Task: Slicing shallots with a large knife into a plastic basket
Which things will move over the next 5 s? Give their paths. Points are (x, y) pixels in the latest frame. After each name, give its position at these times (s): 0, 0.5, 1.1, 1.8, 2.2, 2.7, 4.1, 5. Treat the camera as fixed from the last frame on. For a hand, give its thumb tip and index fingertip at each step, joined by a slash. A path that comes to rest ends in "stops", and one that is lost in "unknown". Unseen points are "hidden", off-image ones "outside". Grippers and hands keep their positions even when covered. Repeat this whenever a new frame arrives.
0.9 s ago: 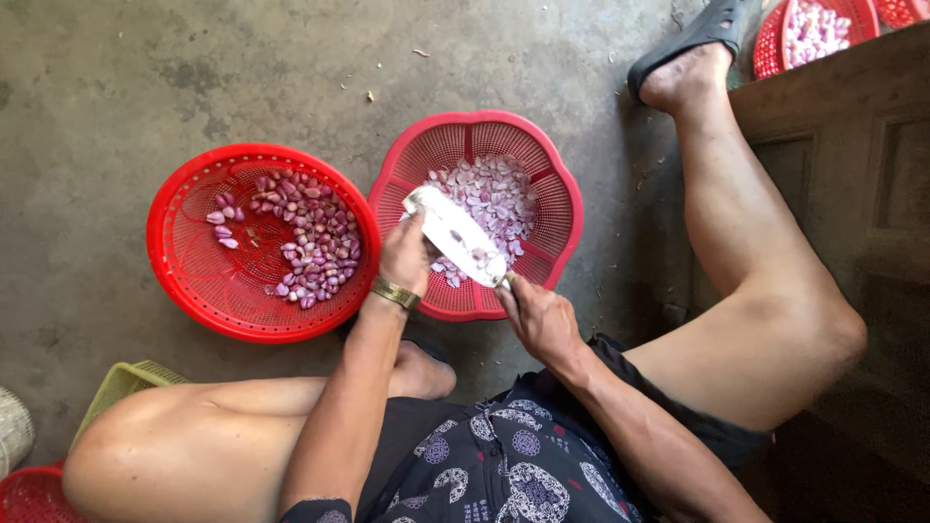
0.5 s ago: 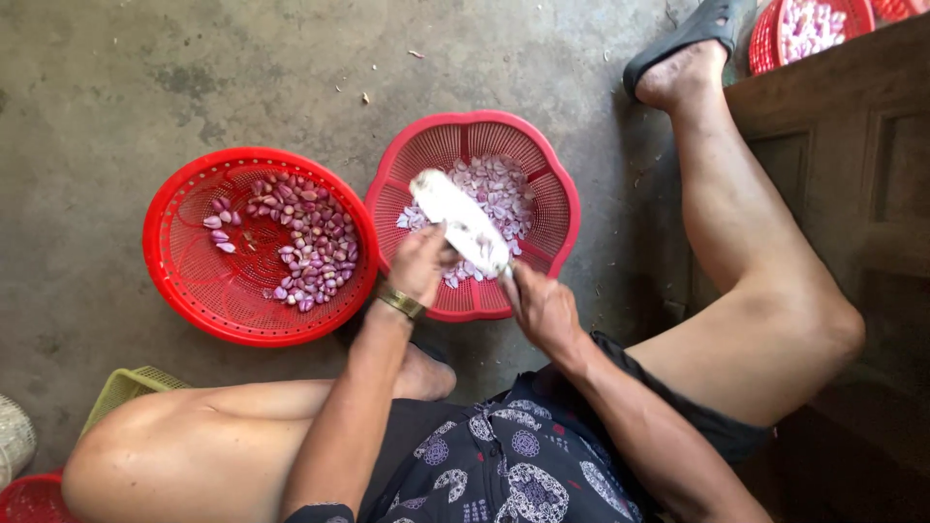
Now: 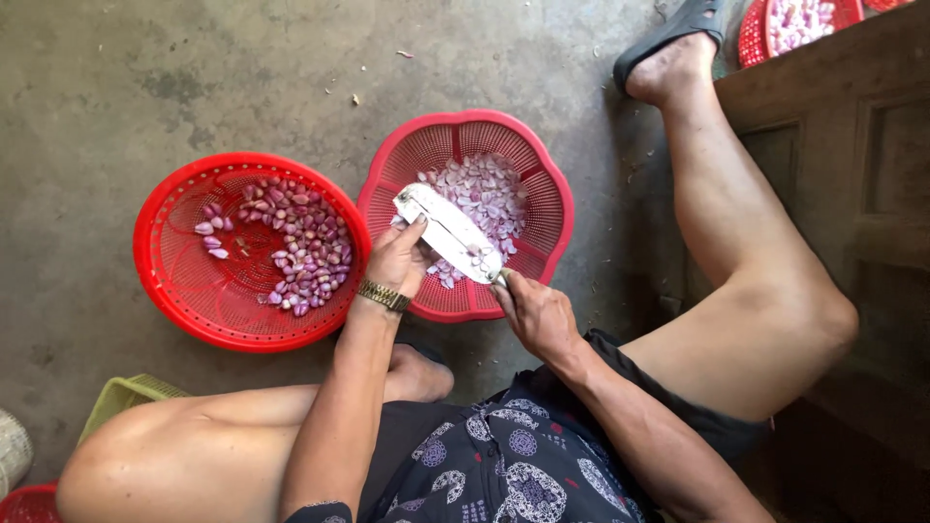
large slicing knife: (453, 235) (455, 239) (475, 207) (456, 215) (448, 246) (454, 233) (460, 224) (469, 218)
peeled purple shallot: hidden hidden hidden (349, 205) (395, 224) (426, 239) (446, 248) hidden
left hand: (426, 216)/(428, 216) (428, 212)/(435, 218) (384, 212)/(378, 212) (352, 205)/(355, 192) (387, 200)/(407, 207) (422, 220)/(438, 228) (442, 225)/(448, 241) (339, 241)/(335, 236)
right hand: (495, 290)/(501, 278) (497, 293)/(503, 281) (510, 267)/(513, 261) (498, 273)/(505, 273) (493, 299)/(500, 284) (494, 290)/(501, 280) (501, 281)/(509, 272) (507, 275)/(510, 268)

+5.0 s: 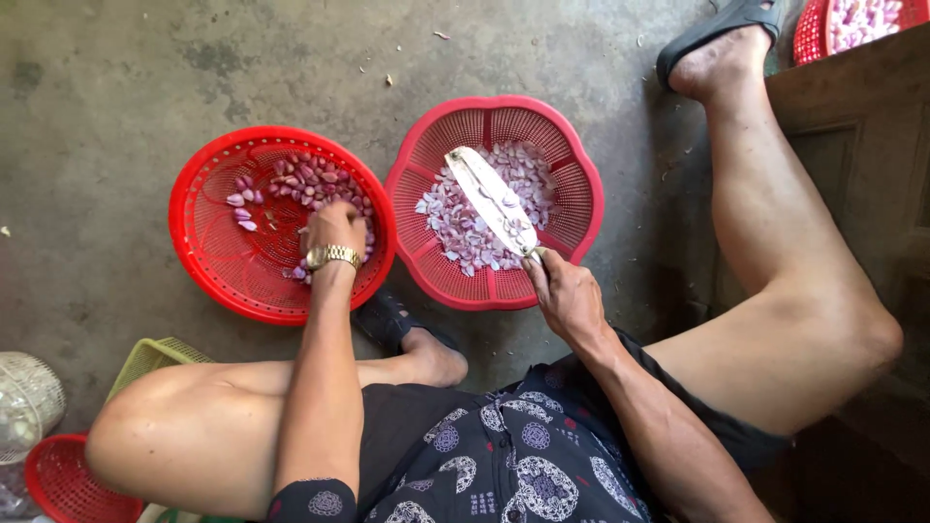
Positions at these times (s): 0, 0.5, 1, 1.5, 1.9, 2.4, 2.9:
large slicing knife: (494, 203) (489, 208) (489, 205) (474, 233) (474, 229) (492, 202) (485, 215)
peeled purple shallot: hidden hidden (377, 198) (428, 210) (439, 213) (473, 225) (471, 235)
left hand: (362, 221)/(358, 216) (354, 232)/(348, 232) (380, 200)/(385, 183) (414, 187)/(438, 202) (435, 205)/(442, 222) (472, 217)/(481, 217) (471, 214)/(473, 223)
right hand: (529, 264)/(532, 257) (525, 266)/(530, 262) (524, 262)/(528, 258) (515, 286)/(522, 270) (515, 287)/(523, 275) (525, 263)/(534, 260) (521, 272)/(529, 260)

